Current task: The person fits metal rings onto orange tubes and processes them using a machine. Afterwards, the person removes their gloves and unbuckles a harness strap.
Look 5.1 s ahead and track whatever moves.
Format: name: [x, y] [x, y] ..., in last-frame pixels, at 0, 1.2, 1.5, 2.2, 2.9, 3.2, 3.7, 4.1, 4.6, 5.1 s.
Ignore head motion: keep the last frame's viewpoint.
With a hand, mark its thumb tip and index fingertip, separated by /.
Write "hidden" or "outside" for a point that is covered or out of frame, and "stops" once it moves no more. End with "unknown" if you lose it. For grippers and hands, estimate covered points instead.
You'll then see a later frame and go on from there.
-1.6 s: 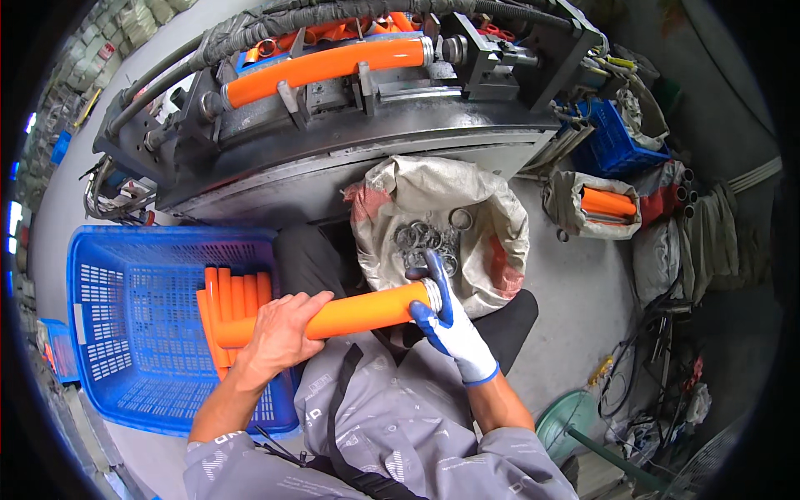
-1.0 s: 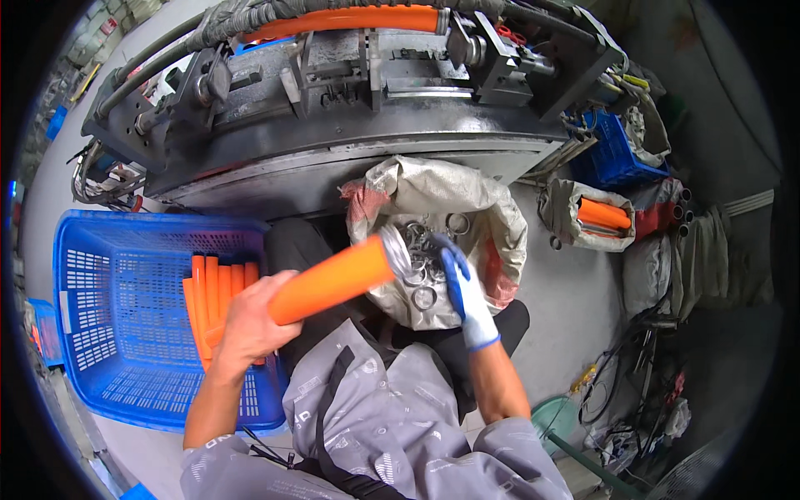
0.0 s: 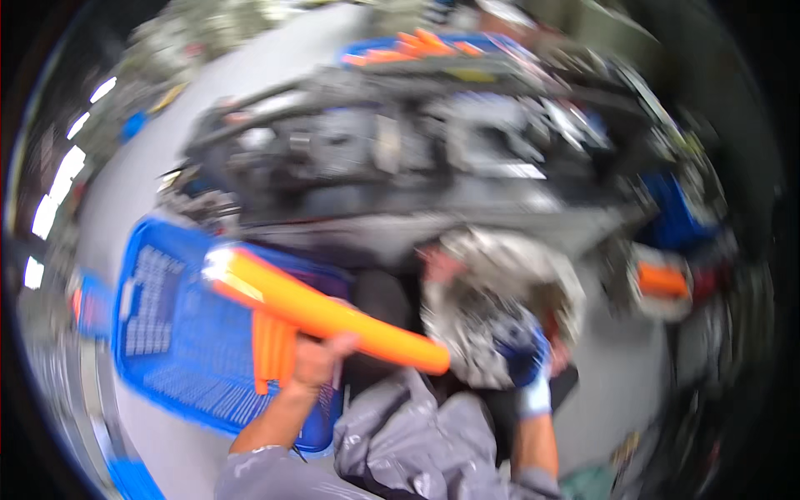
orange tube: [328, 316] [406, 316] [405, 335] [394, 276] [410, 198] [429, 131] [424, 134] [425, 135] stops
metal ring: [219, 266] [303, 250] [315, 280] [342, 161] [504, 193] [533, 132] [519, 133] [525, 136] [518, 128] [518, 128]
metal ring: hidden [505, 376] [481, 390] [443, 383] [292, 216] [313, 149] [317, 146] [321, 144] [315, 140] hidden
left hand: [357, 341]/[353, 317] [356, 315]/[377, 263] [297, 273]/[333, 234] [441, 355]/[438, 299] [386, 220]/[393, 178] [417, 144]/[430, 110] [421, 146]/[434, 114] [420, 164]/[429, 122] [427, 164]/[423, 134] [406, 84]/[400, 46]
right hand: [532, 335]/[522, 319] [513, 360]/[494, 342] [492, 367]/[468, 363] [455, 358]/[426, 352] [462, 363]/[449, 351] [476, 374]/[465, 361] [485, 371]/[475, 361] [498, 375]/[485, 365] [591, 248]/[581, 229] [563, 75]/[574, 47]

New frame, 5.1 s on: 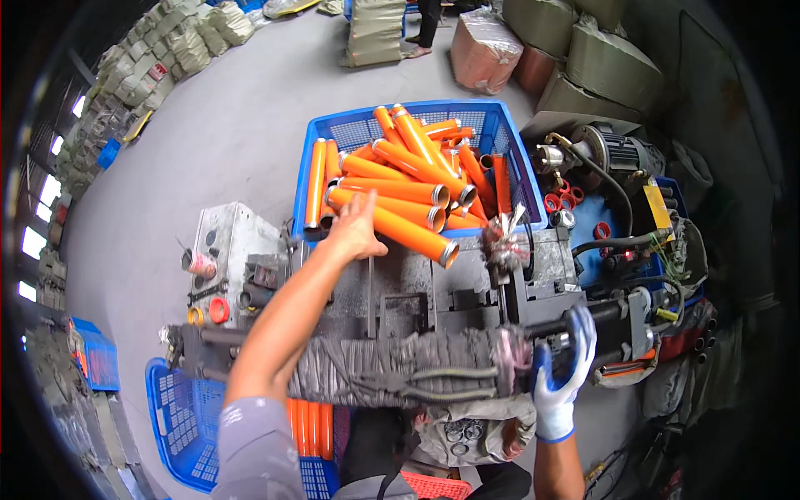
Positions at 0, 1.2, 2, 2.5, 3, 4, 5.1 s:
orange tube: [392, 226] [409, 176] [409, 176] [409, 176] hidden hidden hidden
orange tube: hidden [400, 194] [361, 169] [365, 164] hidden hidden hidden
left hand: [378, 249]/[368, 187] [439, 221]/[441, 195] [399, 203]/[396, 188] [402, 190]/[397, 167] [355, 454]/[351, 441] [319, 447]/[313, 440] [295, 434]/[290, 425]
right hand: [546, 349]/[575, 313] [533, 362]/[556, 334] [540, 361]/[560, 333] [546, 354]/[562, 328] [502, 435]/[503, 430] [485, 420]/[493, 418] [491, 434]/[482, 430]

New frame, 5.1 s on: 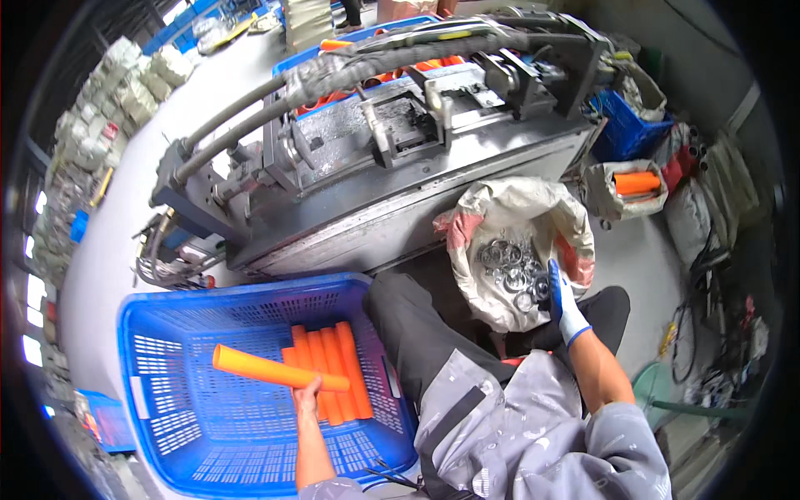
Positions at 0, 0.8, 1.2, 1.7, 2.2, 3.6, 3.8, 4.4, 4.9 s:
orange tube: [280, 371] [531, 327] [505, 308] [498, 310] [494, 309] [500, 287] [490, 291] [504, 289] [525, 283]
metal ring: hidden [628, 271] [603, 244] [587, 255] [580, 259] [364, 309] [351, 310] [354, 309] [374, 314]
left hand: [315, 375]/[306, 367] [468, 351]/[470, 303] [467, 342]/[471, 297] [466, 345]/[470, 304] [466, 336]/[472, 294] [404, 303]/[420, 293] [403, 306]/[411, 296] [415, 310]/[424, 299] [415, 306]/[425, 300]
right hand: [552, 261]/[539, 271] [580, 257]/[531, 255] [571, 256]/[547, 245] [545, 293]/[533, 255] [535, 285]/[528, 253] [548, 309]/[542, 283] [560, 306]/[548, 270] [555, 285]/[531, 277] [541, 292]/[539, 248]

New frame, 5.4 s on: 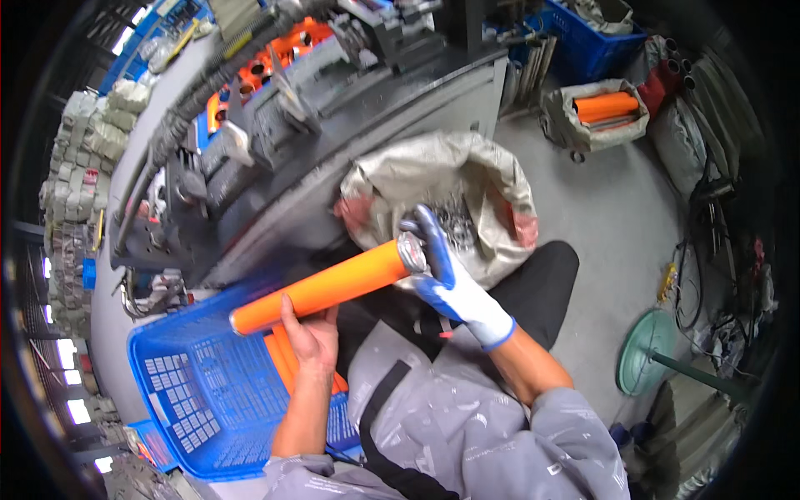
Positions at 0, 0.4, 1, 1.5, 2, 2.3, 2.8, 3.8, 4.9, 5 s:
orange tube: [325, 289] [266, 145] [264, 114] stops
orange tube: hidden hidden hidden hidden [323, 343] [323, 343] [325, 342] [309, 303] [333, 348] [334, 346]
metal ring: [234, 322] [178, 225] [194, 185] stops
metal ring: [411, 254] [367, 76] [344, 53] [336, 55] stops
metal ring: hidden hidden hidden hidden hidden hidden hidden [442, 266] [447, 286] [447, 285]
left hand: [284, 298]/[303, 286] [252, 159]/[260, 145] [258, 112]/[274, 112] [274, 194]/[284, 193] [328, 360]/[320, 360] [342, 369]/[328, 369] [351, 367]/[333, 362] [322, 335]/[307, 297] [347, 362]/[342, 318] [347, 359]/[342, 316]
right hand: [412, 275]/[421, 218] [505, 249]/[489, 241] [502, 260]/[491, 254] [516, 259]/[501, 252] [482, 250]/[483, 239] [486, 243]/[489, 231] [426, 231]/[439, 207] [467, 258]/[440, 257] [453, 300]/[446, 268] [457, 295]/[449, 268]

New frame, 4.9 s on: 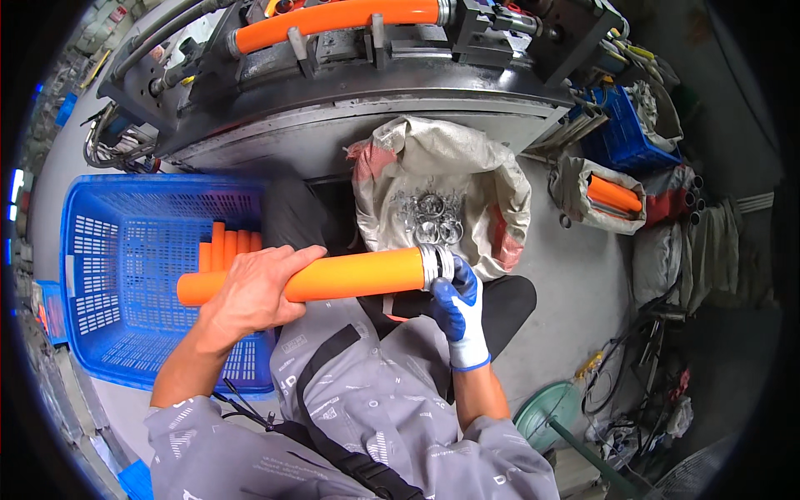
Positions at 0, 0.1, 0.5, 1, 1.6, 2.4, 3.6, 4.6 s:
orange tube: [312, 279] [316, 277] [286, 251] [319, 251] [319, 246] [336, 4] [353, 25] [338, 17]
metal ring: [430, 267] [431, 267] [129, 170] [149, 211] [171, 216] [213, 37] hidden [234, 46]
metal ring: [448, 266] [450, 266] [444, 269] [437, 280] [424, 270] outside hidden [444, 10]
left hand: [299, 301]/[316, 252] [300, 298]/[317, 250] [235, 236]/[260, 212] [253, 240]/[278, 228] [252, 236]/[280, 227] outside [368, 21]/[374, 34] [370, 184]/[359, 168]
right hand: [433, 283]/[435, 251] [439, 280]/[439, 251] [449, 276]/[435, 255] [431, 307]/[429, 254] [419, 293]/[416, 247] [454, 279]/[441, 271] [459, 279]/[457, 270] [513, 226]/[538, 213]

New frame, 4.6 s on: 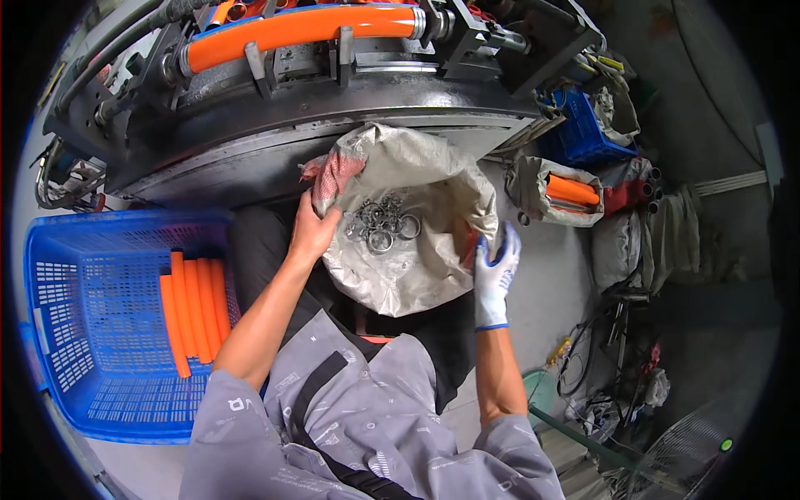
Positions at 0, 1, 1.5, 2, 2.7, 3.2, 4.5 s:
orange tube: [172, 325] [172, 325] [179, 317] [193, 274] [270, 310] [297, 311] [271, 267]
metal ring: hidden hidden hidden [341, 255] [387, 294] [393, 289] [126, 239]
left hand: [336, 206]/[323, 188] [209, 326]/[197, 329] [190, 335]/[173, 329] [208, 297]/[196, 278] [271, 324]/[280, 290] [289, 321]/[300, 285] [194, 248]/[231, 237]
right hand: [483, 239]/[507, 225] [424, 266]/[423, 254] [425, 256]/[441, 246] [361, 240]/[336, 235] [407, 295]/[385, 253] [377, 297]/[392, 253] [426, 249]/[399, 229]

